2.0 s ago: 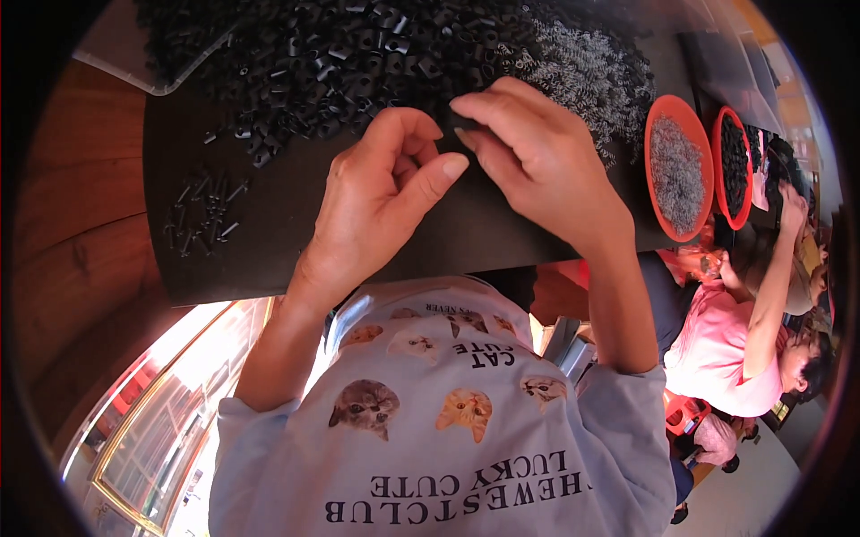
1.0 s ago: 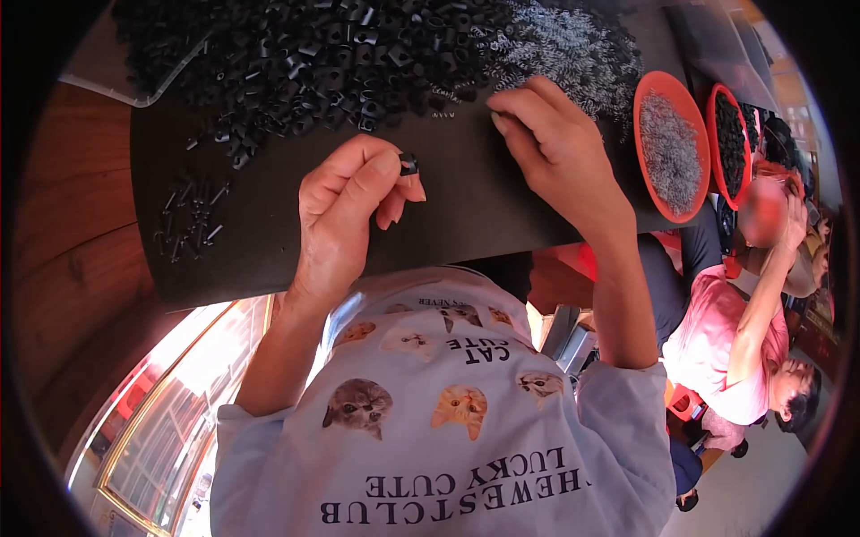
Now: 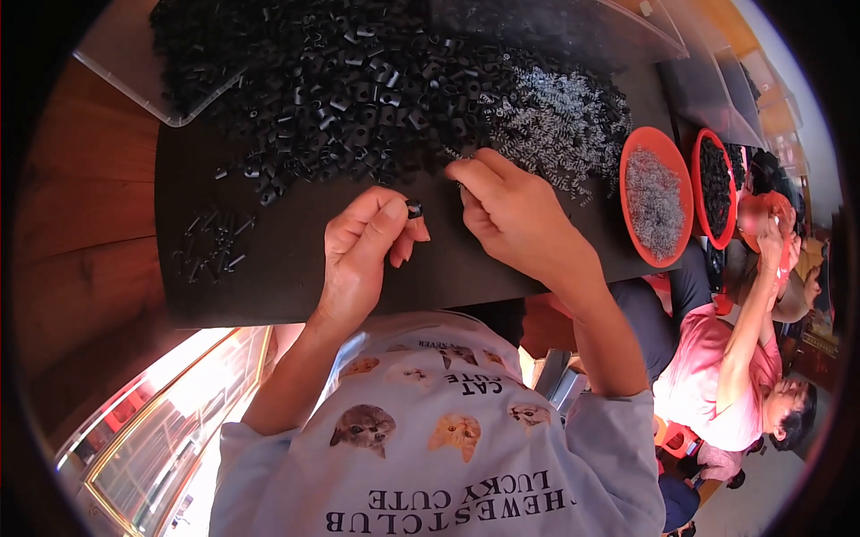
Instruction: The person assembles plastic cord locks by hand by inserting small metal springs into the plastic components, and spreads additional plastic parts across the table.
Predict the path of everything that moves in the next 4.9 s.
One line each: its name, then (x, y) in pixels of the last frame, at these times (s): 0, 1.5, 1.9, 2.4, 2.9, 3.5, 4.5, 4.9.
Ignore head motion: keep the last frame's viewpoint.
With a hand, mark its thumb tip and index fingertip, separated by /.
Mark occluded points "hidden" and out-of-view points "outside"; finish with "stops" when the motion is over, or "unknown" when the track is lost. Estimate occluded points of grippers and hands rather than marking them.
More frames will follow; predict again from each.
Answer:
black plastic cord lock housing: (414, 209) (422, 223) (435, 217) stops
small black plastic plunger: hidden hidden hidden hidden (471, 171) (463, 176) (456, 201) (452, 215)
left hand: (391, 199)/(412, 220) (406, 222)/(425, 233) (425, 219)/(437, 231) (422, 214)/(436, 229) stops
right hand: (476, 195)/(462, 182) (445, 261)/(428, 216) (502, 166)/(502, 157) (487, 184)/(489, 168) (480, 183)/(484, 165) (476, 185)/(472, 166) (468, 214)/(456, 195) (468, 212)/(465, 209)

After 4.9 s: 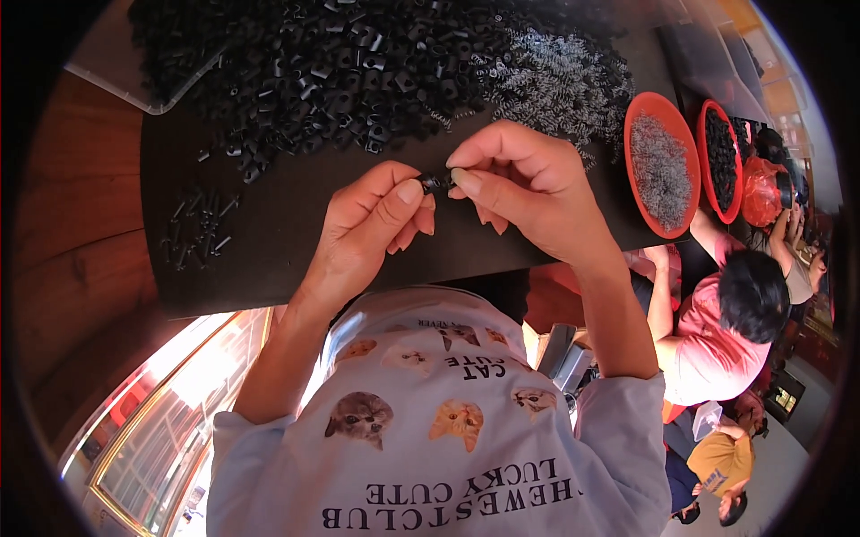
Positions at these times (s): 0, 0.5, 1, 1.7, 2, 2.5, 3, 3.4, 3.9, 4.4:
black plastic cord lock housing: (429, 183) (436, 196) (431, 189) (443, 207) (448, 207) (467, 192) (633, 8) hidden hidden hidden
left hand: (409, 180)/(432, 196) (429, 201)/(434, 217) (423, 192)/(438, 205) (427, 203)/(445, 211) (426, 200)/(446, 217) (415, 191)/(437, 207) (418, 196)/(434, 213) (427, 197)/(442, 212) (441, 206)/(447, 218) (427, 185)/(445, 186)
right hand: (463, 175)/(460, 173) (455, 193)/(455, 197) (453, 184)/(457, 189) (449, 219)/(471, 193) (448, 217)/(483, 209) (456, 198)/(483, 175) (575, 15)/outside outside (464, 101)/(457, 85) (434, 169)/(434, 142)

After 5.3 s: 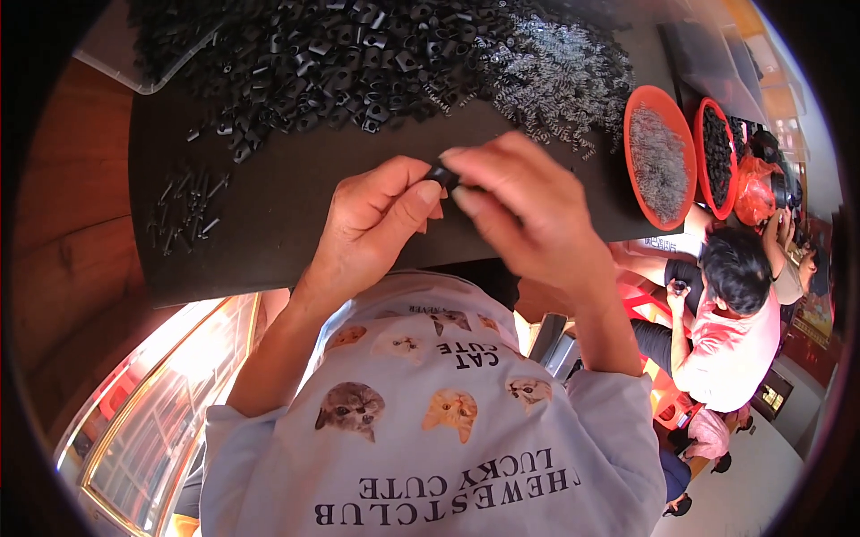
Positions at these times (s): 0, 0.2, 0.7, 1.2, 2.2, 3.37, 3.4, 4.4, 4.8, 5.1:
left hand: (431, 185)/(439, 192) (430, 190)/(437, 196) (412, 172)/(437, 182) (423, 181)/(435, 199) (431, 187)/(430, 203) (433, 188)/(437, 199) (432, 188)/(436, 199) (431, 187)/(435, 195) (435, 190)/(434, 195) (436, 194)/(434, 199)
right hand: (474, 187)/(464, 154) (453, 202)/(438, 163) (439, 187)/(432, 156) (433, 201)/(423, 156) (491, 108)/(495, 106) (451, 169)/(449, 160) (451, 171)/(449, 162) (481, 97)/(480, 87) (478, 109)/(481, 100) (484, 112)/(484, 100)

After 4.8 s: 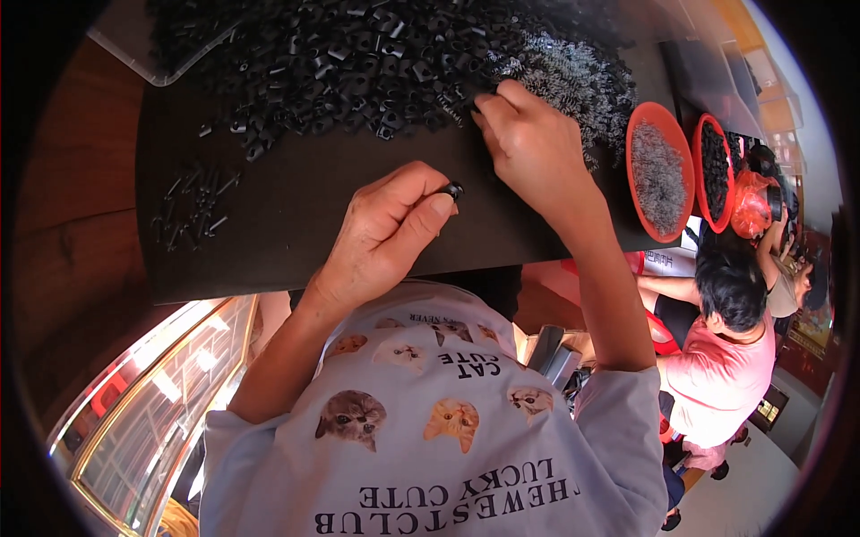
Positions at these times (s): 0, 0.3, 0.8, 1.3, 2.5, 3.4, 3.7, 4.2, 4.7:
black plastic cord lock housing: (451, 191) (454, 193) (460, 187) (451, 187) (454, 188) (454, 185) (472, 177) hidden hidden
small black plastic plunger: hidden (482, 113) (489, 116) (481, 172) (461, 181) hidden hidden hidden hidden
left hand: (445, 199)/(444, 204) (446, 202)/(443, 208) (453, 197)/(447, 195) (445, 187)/(452, 203) (451, 194)/(447, 210) (438, 179)/(458, 191) (432, 184)/(439, 209) (448, 193)/(450, 217) (462, 209)/(450, 220)
right hand: (487, 122)/(491, 113) (493, 125)/(494, 113) (493, 123)/(507, 124) (491, 165)/(500, 164) (470, 181)/(471, 187) (452, 206)/(470, 160) (465, 198)/(488, 159) outside (497, 100)/(504, 96)

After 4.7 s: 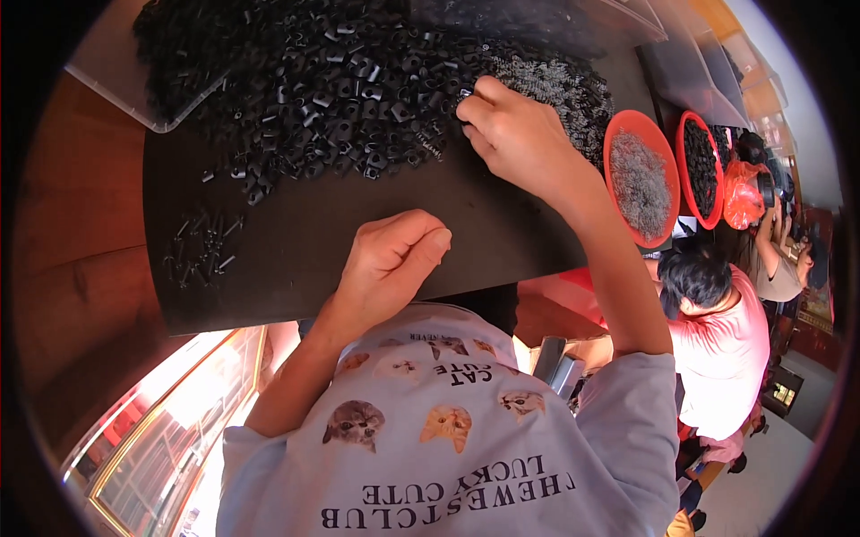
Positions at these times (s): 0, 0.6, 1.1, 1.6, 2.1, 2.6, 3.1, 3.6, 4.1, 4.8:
black plastic cord lock housing: hidden hidden (453, 202) (437, 217) (437, 217) (442, 223) (437, 221) stops
small metal spring: hidden hidden hidden hidden (481, 153) (460, 214) hidden hidden hidden hidden
left hand: (445, 236)/(436, 247) (440, 229)/(440, 245) (427, 207)/(440, 203) (436, 225)/(440, 226) (441, 228)/(435, 229) (444, 235)/(437, 230) (436, 230)/(442, 227) (425, 231)/(433, 225) (414, 210)/(430, 213) (425, 220)/(434, 227)
right hand: (473, 128)/(480, 123) (463, 149)/(464, 134) (453, 209)/(460, 187) (509, 170)/(510, 161) (496, 166)/(489, 151) (466, 204)/(464, 199) (460, 237)/(447, 209) (459, 247)/(439, 227) (447, 233)/(445, 224) (476, 158)/(479, 152)

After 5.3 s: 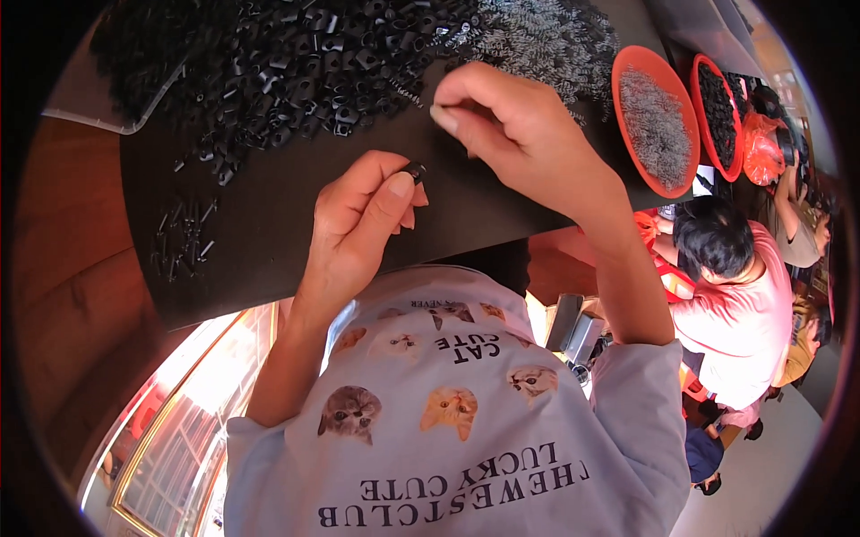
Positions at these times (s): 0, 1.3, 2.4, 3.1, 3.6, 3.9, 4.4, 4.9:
left hand: (406, 175)/(417, 184) (393, 172)/(416, 185) (401, 178)/(420, 182) (405, 168)/(419, 180) (404, 172)/(419, 180) (408, 175)/(424, 181) (397, 164)/(417, 163) (401, 167)/(423, 164)
right hand: (444, 121)/(449, 112) (445, 159)/(435, 148) (436, 163)/(435, 163) (431, 156)/(436, 161) (438, 154)/(437, 155) (436, 163)/(440, 164) (428, 189)/(426, 157) (423, 175)/(418, 143)

